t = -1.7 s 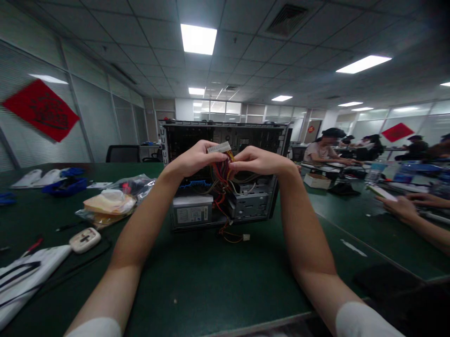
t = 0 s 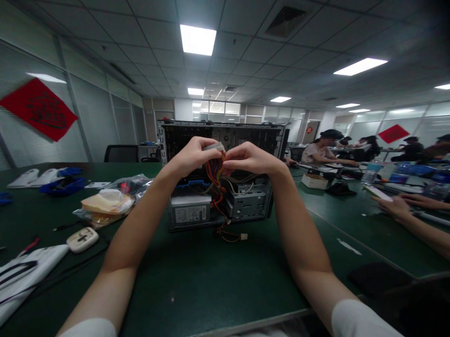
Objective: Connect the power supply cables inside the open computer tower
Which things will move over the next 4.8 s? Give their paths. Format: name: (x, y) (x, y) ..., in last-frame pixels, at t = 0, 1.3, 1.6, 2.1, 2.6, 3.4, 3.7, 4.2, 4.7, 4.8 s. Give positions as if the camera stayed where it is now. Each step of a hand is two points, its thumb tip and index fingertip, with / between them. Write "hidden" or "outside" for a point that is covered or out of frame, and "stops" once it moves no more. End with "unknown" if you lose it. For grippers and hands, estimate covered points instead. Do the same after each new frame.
white ATX power connector with multicolored wires: (216, 149) (202, 142) (199, 142) (185, 166) hidden hidden hidden (199, 169) hidden hidden
left hand: (222, 155)/(223, 158) (208, 144)/(216, 139) (207, 149)/(212, 143) unknown
right hand: (223, 168)/(223, 172) (206, 157)/(208, 161) (204, 159)/(206, 164) (187, 169)/(192, 171) (188, 169)/(193, 171) (183, 167)/(184, 170) (192, 158)/(192, 158) (209, 151)/(212, 163) (204, 146)/(205, 155) (205, 144)/(206, 160)

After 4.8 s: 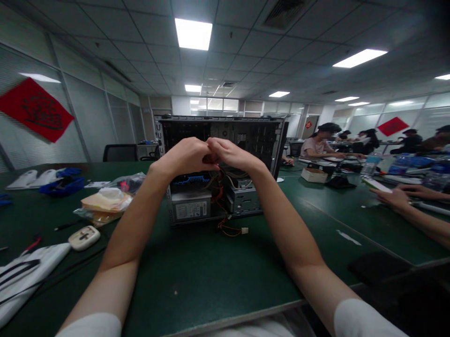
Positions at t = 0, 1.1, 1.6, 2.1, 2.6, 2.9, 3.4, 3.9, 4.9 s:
white ATX power connector with multicolored wires: hidden (214, 145) (221, 147) (220, 144) (228, 145) stops
left hand: (215, 166)/(208, 163) (210, 161)/(224, 139) (213, 158)/(227, 146) (213, 161)/(224, 144) (218, 161)/(232, 145) (220, 159)/(231, 142) (222, 161)/(232, 145) (224, 164)/(232, 146) (227, 163)/(231, 145)
right hand: (204, 139)/(205, 155) (216, 164)/(218, 169) (219, 168)/(221, 174) (217, 165)/(222, 171) (228, 164)/(229, 170) stops

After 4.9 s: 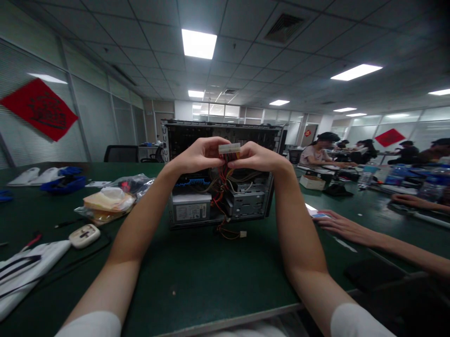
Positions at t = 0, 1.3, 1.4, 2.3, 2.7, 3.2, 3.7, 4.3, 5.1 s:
white ATX power connector with multicolored wires: (229, 150) (230, 150) (230, 150) (225, 151) (222, 152) (221, 154) (217, 145) (219, 147) (205, 147)
left hand: (228, 167)/(232, 150) (230, 164)/(237, 153) (228, 164)/(237, 153) (227, 164)/(234, 150) (224, 166)/(235, 151) (224, 167)/(235, 153) (219, 153)/(227, 140) (219, 155)/(227, 143) (206, 154)/(218, 144)
right hand: (229, 169)/(231, 173) (230, 168)/(241, 172) (230, 168)/(242, 172) (224, 168)/(229, 174) (227, 169)/(237, 175) (225, 171)/(233, 177) (225, 164)/(223, 168) (222, 167)/(223, 174) (211, 172)/(209, 175)

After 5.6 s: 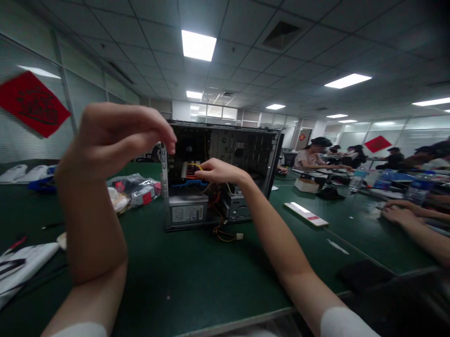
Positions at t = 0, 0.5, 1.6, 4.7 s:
left hand: (164, 135)/(176, 143) (156, 161)/(169, 166) (169, 147)/(175, 153) (200, 178)/(203, 179)
right hand: (195, 174)/(203, 181) (187, 171)/(189, 173) (188, 169)/(192, 171) (190, 177)/(191, 182)

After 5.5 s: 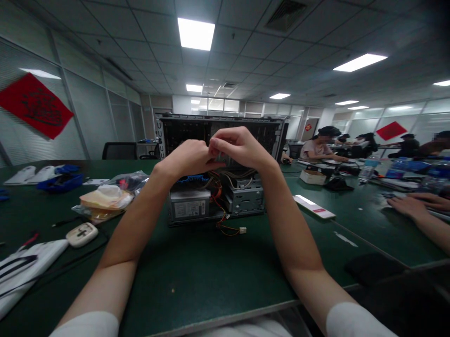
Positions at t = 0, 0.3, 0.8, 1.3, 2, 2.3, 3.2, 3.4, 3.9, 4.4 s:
white ATX power connector with multicolored wires: hidden hidden hidden (218, 144) (209, 151) (210, 151) (223, 159) (216, 151) (220, 149) (219, 147)
left hand: (220, 164)/(210, 162) (223, 156)/(208, 160) (225, 154)/(207, 166) (225, 174)/(225, 166) (221, 182)/(221, 177) (221, 184)/(229, 171) (222, 174)/(236, 158) (225, 179)/(232, 168) (229, 182)/(223, 184) (227, 178)/(225, 183)
right hand: (209, 142)/(213, 153) (211, 141)/(207, 151) (205, 172)/(206, 180) (223, 167)/(228, 176) (204, 173)/(211, 179) (203, 179)/(208, 183) (210, 185)/(208, 179) (203, 184)/(210, 184) (205, 169)/(211, 182) (212, 164)/(212, 179)

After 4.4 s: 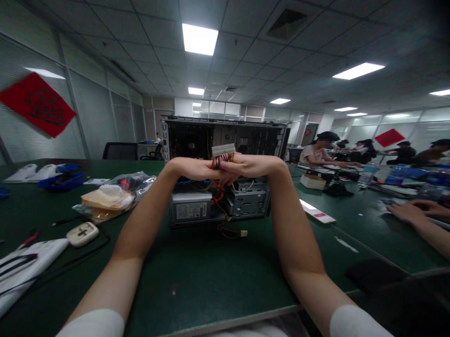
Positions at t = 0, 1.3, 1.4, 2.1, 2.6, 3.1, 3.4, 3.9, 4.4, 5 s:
white ATX power connector with multicolored wires: (224, 150) (227, 140) (228, 140) (228, 140) (233, 139) (231, 140) (232, 141) (231, 138) (228, 139) (226, 139)
left hand: (230, 180)/(228, 185) (226, 160)/(229, 162) (227, 159)/(231, 161) (225, 167)/(216, 175) (222, 162)/(219, 166) (230, 161)/(229, 162) (230, 162)/(230, 163) (230, 151)/(227, 158) (229, 160)/(229, 159) (225, 159)/(225, 159)
right hand: (217, 166)/(216, 181) (231, 164)/(229, 165) (231, 164)/(228, 166) (229, 162)/(234, 169) (232, 161)/(231, 165) (231, 162)/(235, 167) (231, 162)/(237, 169) (230, 160)/(232, 164) (231, 158)/(233, 165) (227, 159)/(229, 168)

